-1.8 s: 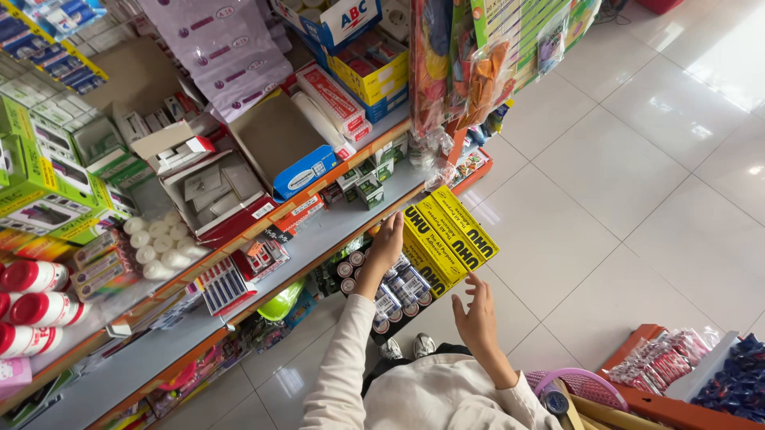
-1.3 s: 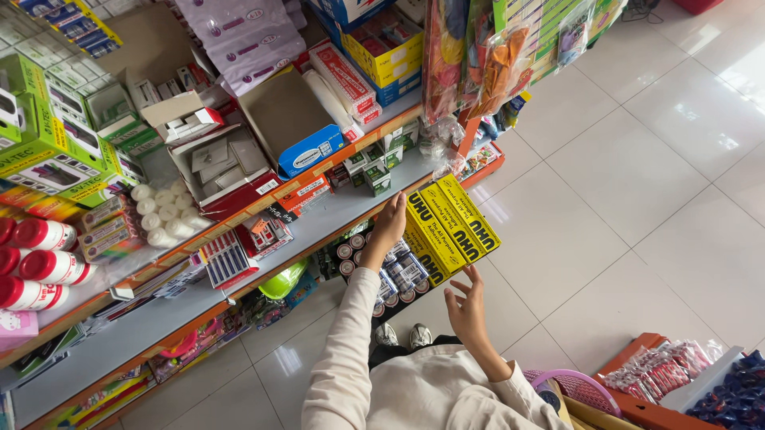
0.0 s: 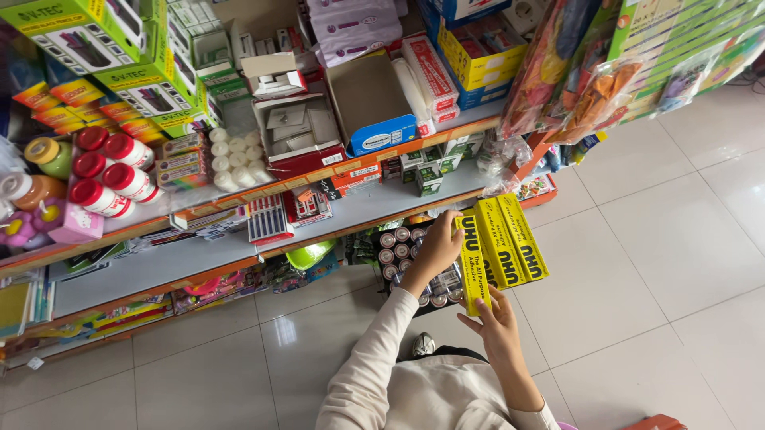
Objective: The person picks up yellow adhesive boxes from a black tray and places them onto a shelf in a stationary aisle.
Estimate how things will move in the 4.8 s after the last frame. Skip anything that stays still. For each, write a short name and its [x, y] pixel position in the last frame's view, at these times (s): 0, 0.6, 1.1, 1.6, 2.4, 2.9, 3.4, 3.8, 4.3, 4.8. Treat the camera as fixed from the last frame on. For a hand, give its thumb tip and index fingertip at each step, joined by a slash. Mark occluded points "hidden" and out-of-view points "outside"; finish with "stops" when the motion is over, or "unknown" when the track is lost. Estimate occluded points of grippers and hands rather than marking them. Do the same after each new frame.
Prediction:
yellow UHU adhesive box: [473, 265] [434, 262] [359, 249] [251, 238] [188, 215] [186, 210] [188, 204] [151, 217] [129, 227] [175, 181]
pack of white glue sticks: [238, 159] [238, 159] [238, 159] [238, 159] [238, 159] [230, 156] [230, 167] [155, 154] [149, 159] [157, 155]
left hand: [461, 229]/[461, 216] [424, 245]/[408, 217] [359, 264]/[345, 234] [247, 266]/[241, 237] [188, 236]/[185, 218] [184, 228]/[181, 211] [184, 223]/[180, 206] [145, 240]/[146, 222] [122, 252]/[125, 235] [166, 205]/[168, 182]
right hand: [481, 300]/[481, 287] [446, 296]/[449, 276] [367, 286]/[373, 263] [257, 274]/[267, 251] [216, 196]/[225, 163] [211, 187]/[233, 149] [218, 197]/[233, 159] [152, 187]/[165, 142] [170, 192]/[152, 146] [213, 167]/[201, 151]

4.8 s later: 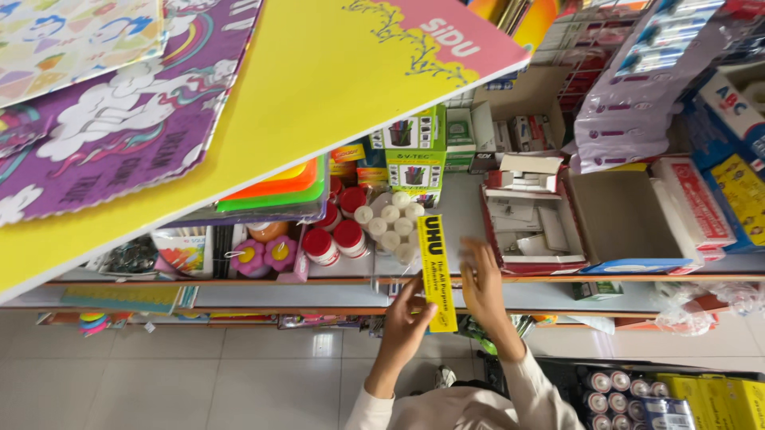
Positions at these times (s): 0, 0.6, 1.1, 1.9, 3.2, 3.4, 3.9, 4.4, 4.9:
yellow UHU adhesive box: [436, 272] [468, 235] [475, 227] stops
left hand: [438, 305]/[430, 271] [472, 252]/[461, 234] [474, 252]/[478, 251] [419, 268]/[395, 258] [375, 249]/[368, 230] [374, 249]/[367, 235] [401, 281]/[389, 254] [486, 338]/[490, 313] [619, 408]/[632, 395]
right hand: [468, 263]/[459, 242] [473, 277]/[479, 254] [482, 281]/[480, 259] [454, 264]/[453, 243] [425, 214]/[427, 202] [414, 210]/[418, 197] [440, 266]/[447, 247] [517, 352]/[510, 341] outside/[685, 429]

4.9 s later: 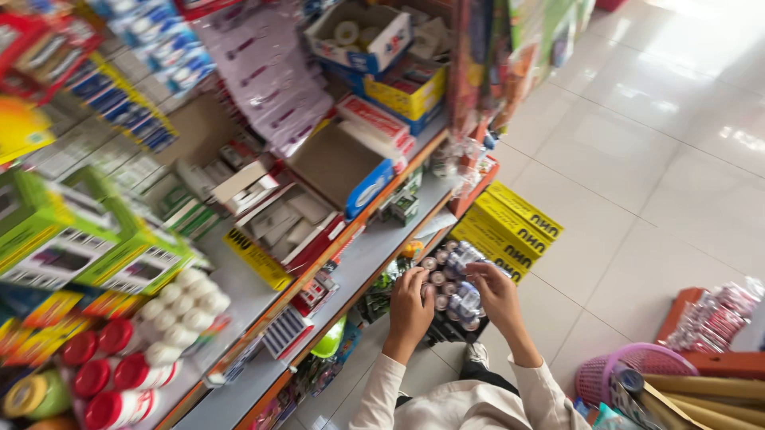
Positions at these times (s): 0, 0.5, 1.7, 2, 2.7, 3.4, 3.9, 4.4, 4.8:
yellow UHU adhesive box: [525, 210] [525, 210] [522, 211] [521, 215] [534, 207] [408, 263] [300, 309] [262, 307] [258, 294]
yellow UHU adhesive box: [513, 223] [513, 223] [503, 225] [501, 228] [496, 228] [379, 317] [299, 377] [272, 370] [257, 351]
left hand: [429, 290]/[429, 273] [496, 252]/[499, 240] [517, 238]/[493, 224] [526, 239]/[490, 226] [529, 237]/[485, 226] [389, 323]/[362, 314] [305, 388]/[282, 376] [274, 381]/[254, 369] [257, 360]/[240, 348]
right hand: [475, 276]/[466, 265] [558, 233]/[557, 221] [534, 235]/[539, 215] [530, 235]/[529, 220] [547, 224]/[533, 220] [424, 278]/[413, 267] [327, 333]/[309, 301] [281, 324]/[273, 299] [276, 315]/[271, 286]

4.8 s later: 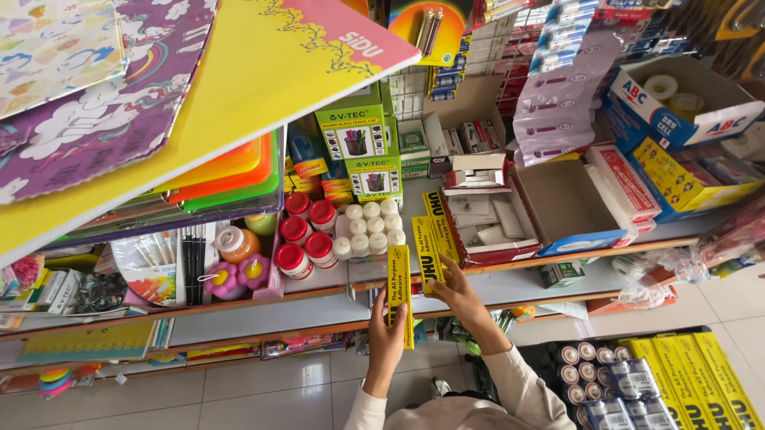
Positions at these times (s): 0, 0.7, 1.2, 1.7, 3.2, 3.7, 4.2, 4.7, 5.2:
yellow UHU adhesive box: [428, 254] [435, 237] [418, 215] [416, 225] [422, 229] stops
yellow UHU adhesive box: [399, 296] [391, 287] [380, 291] [390, 295] [417, 276] [421, 304] [438, 294] [424, 294] [413, 264]
left hand: [403, 304]/[390, 284] [396, 297]/[381, 277] [384, 302]/[365, 285] [395, 303]/[378, 288] [420, 286]/[407, 271] [413, 320]/[414, 289] [387, 288]/[395, 282] [420, 289]/[413, 271] [420, 291]/[412, 269]
right hand: [431, 281]/[436, 255] [456, 234]/[459, 219] [416, 194]/[426, 177] [412, 195]/[405, 191] [426, 313]/[418, 263] [439, 306]/[439, 257] [466, 316]/[463, 286] [424, 335]/[437, 308] [421, 306]/[422, 283]

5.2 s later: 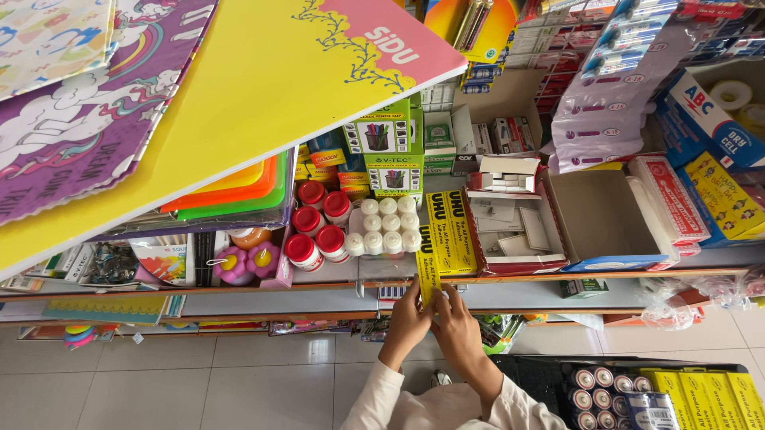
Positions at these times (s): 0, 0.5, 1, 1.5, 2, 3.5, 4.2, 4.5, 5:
yellow UHU adhesive box: [428, 269] [423, 246] stops
pack of white glue sticks: [385, 226] [385, 226] [385, 226] [380, 227] [324, 220] [314, 220] stops
left hand: [433, 299]/[427, 274] [423, 282]/[417, 259] [380, 271]/[361, 260] [357, 244]/[346, 245] [299, 237]/[298, 241] [441, 313]/[437, 285] [568, 412]/[584, 410] outside [713, 422]/[725, 417]
right hand: [433, 313]/[436, 290] [424, 286]/[430, 271] [425, 267]/[424, 246] [406, 233]/[416, 217] [353, 235]/[354, 196] [488, 308]/[488, 292] outside outside outside

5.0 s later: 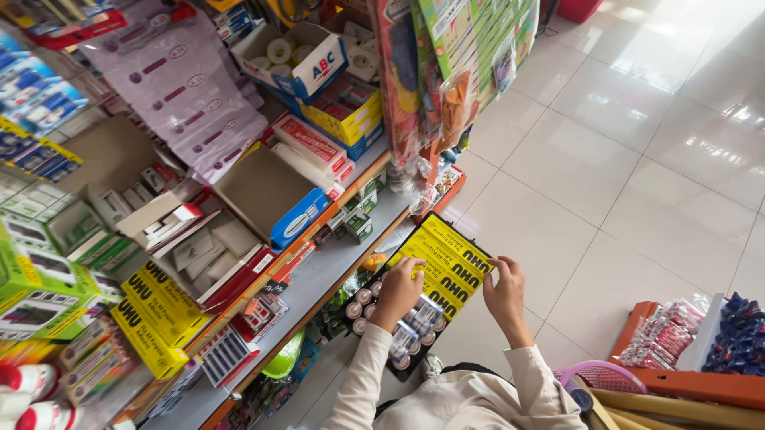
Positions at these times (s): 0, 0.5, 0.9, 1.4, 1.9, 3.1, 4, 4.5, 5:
yellow UHU adhesive box: [458, 244] [458, 244] [459, 243] [462, 240] [423, 244] [153, 369] [127, 309] [125, 305] [114, 304]
left hand: [421, 274]/[426, 264] [435, 231]/[425, 219] [435, 233]/[428, 224] [440, 213]/[427, 212] [386, 256]/[383, 254] [190, 386]/[184, 364] [175, 329]/[148, 315] [168, 326]/[138, 313] [217, 336]/[205, 313]
right hand: [488, 276]/[489, 261] [471, 270]/[479, 253] [466, 267]/[477, 254] [473, 265]/[477, 245] [469, 235]/[457, 223] [182, 426]/[171, 360] [183, 330]/[171, 315] [196, 328]/[177, 313] [312, 298]/[306, 280]

